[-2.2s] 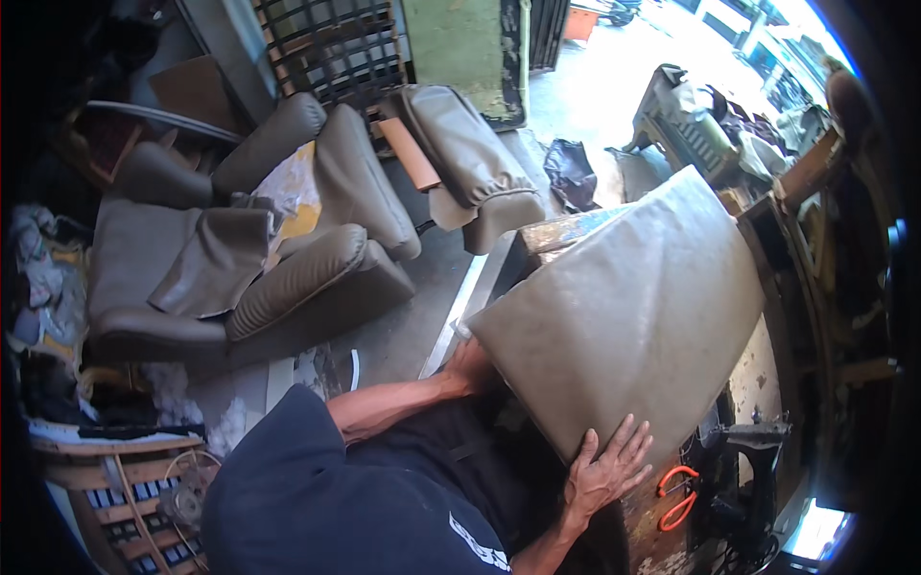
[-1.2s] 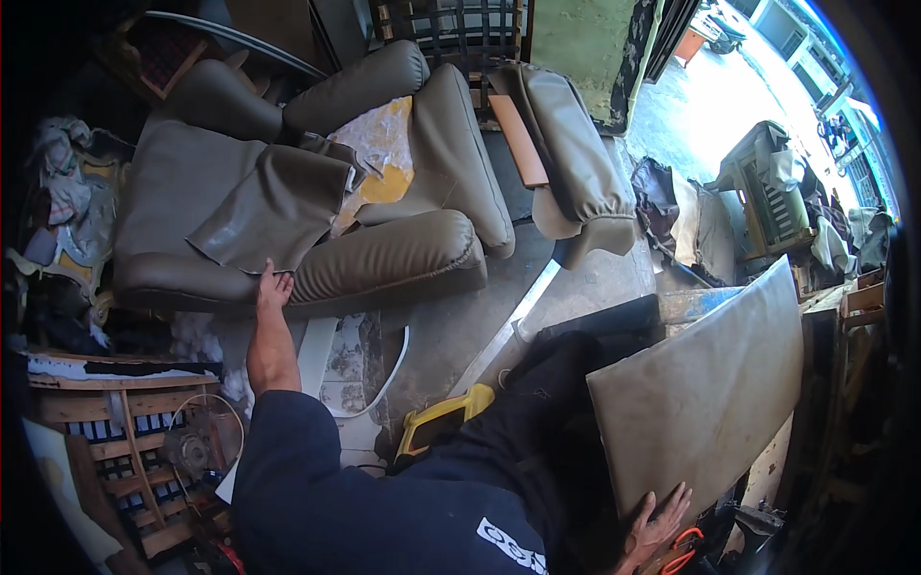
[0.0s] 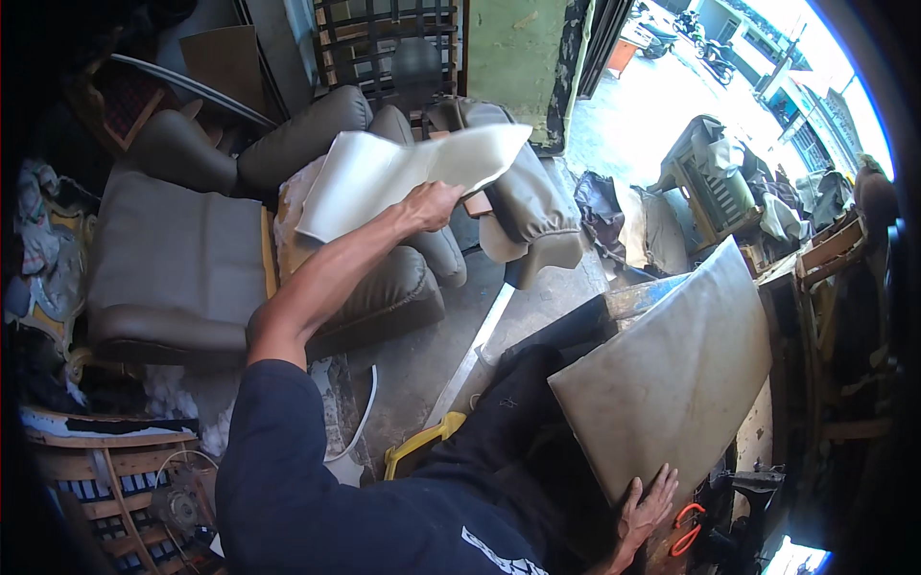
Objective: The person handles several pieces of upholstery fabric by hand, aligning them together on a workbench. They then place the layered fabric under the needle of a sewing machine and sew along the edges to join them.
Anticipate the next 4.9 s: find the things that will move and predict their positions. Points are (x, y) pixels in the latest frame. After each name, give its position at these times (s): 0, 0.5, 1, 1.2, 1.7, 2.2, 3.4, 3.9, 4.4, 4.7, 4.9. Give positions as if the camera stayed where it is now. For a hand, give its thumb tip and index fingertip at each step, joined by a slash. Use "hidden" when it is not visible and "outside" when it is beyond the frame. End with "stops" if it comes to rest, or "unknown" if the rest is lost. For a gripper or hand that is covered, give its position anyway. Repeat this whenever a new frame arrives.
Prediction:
small taupe leather upholstery panel with stitched edges: (400, 172) (398, 111) (399, 84) (409, 94) (365, 92) (280, 99) (518, 168) (442, 170) (423, 175) stops
left hand: (444, 201)/(460, 192) (386, 63)/(413, 53) outside outside outside outside outside (393, 112)/(366, 91) (383, 214)/(380, 198) (380, 215)/(378, 207) (382, 212)/(379, 206)

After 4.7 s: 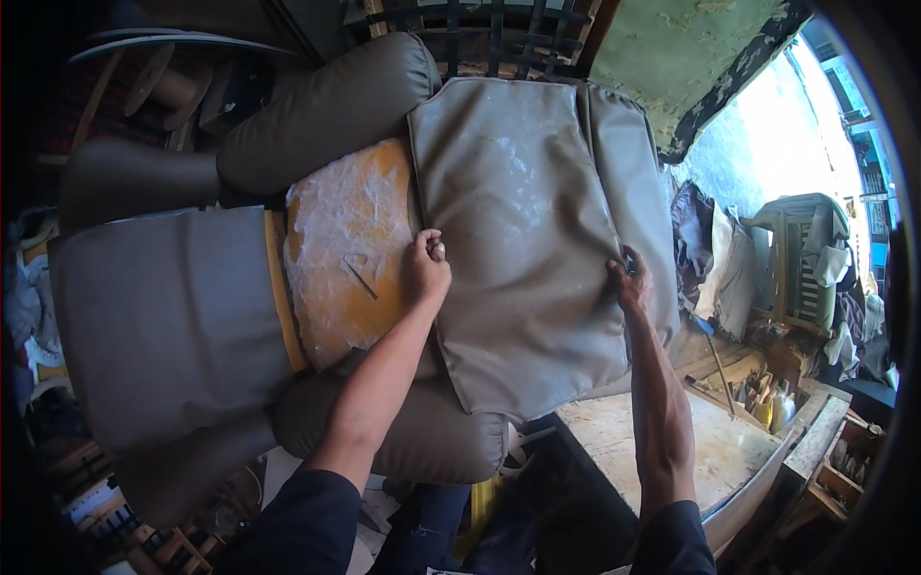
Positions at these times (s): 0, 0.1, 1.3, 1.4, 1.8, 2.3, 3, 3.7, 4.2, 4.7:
small taupe leather upholstery panel with stitched edges: (518, 244) (517, 248) (505, 249) (505, 248) (504, 247) (505, 248) (502, 246) (510, 252) (481, 251) (474, 239)
left hand: (435, 248)/(434, 236) (440, 247)/(436, 236) (427, 246)/(422, 234) (426, 246)/(422, 233) (422, 245)/(416, 233) (421, 244)/(416, 233) (417, 246)/(415, 233) (419, 242)/(412, 229) (404, 234)/(401, 215) (398, 217)/(392, 198)
right hand: (611, 261)/(625, 247) (609, 267)/(623, 258) (601, 330)/(602, 330) (601, 330)/(602, 331) (600, 331)/(601, 332) (601, 330)/(601, 331) (601, 330)/(603, 330) (610, 346)/(622, 339) (496, 491)/(497, 485) (499, 436)/(501, 426)

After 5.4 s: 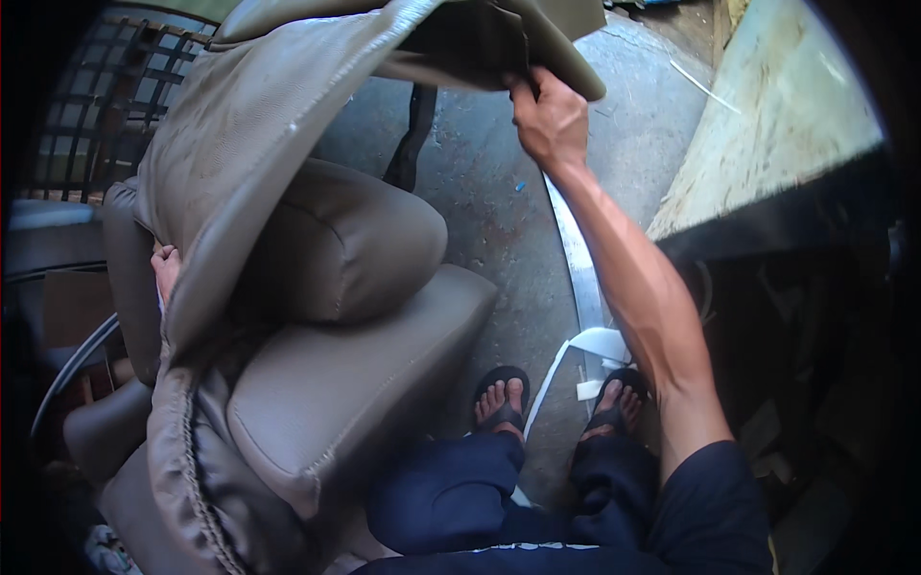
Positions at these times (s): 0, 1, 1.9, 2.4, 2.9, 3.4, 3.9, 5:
small taupe leather upholstery panel with stitched edges: (247, 144) (250, 130) (271, 130) (269, 134) (269, 127) stops
right hand: (516, 79)/(527, 82) (572, 213)/(567, 209) (583, 213)/(582, 207) stops

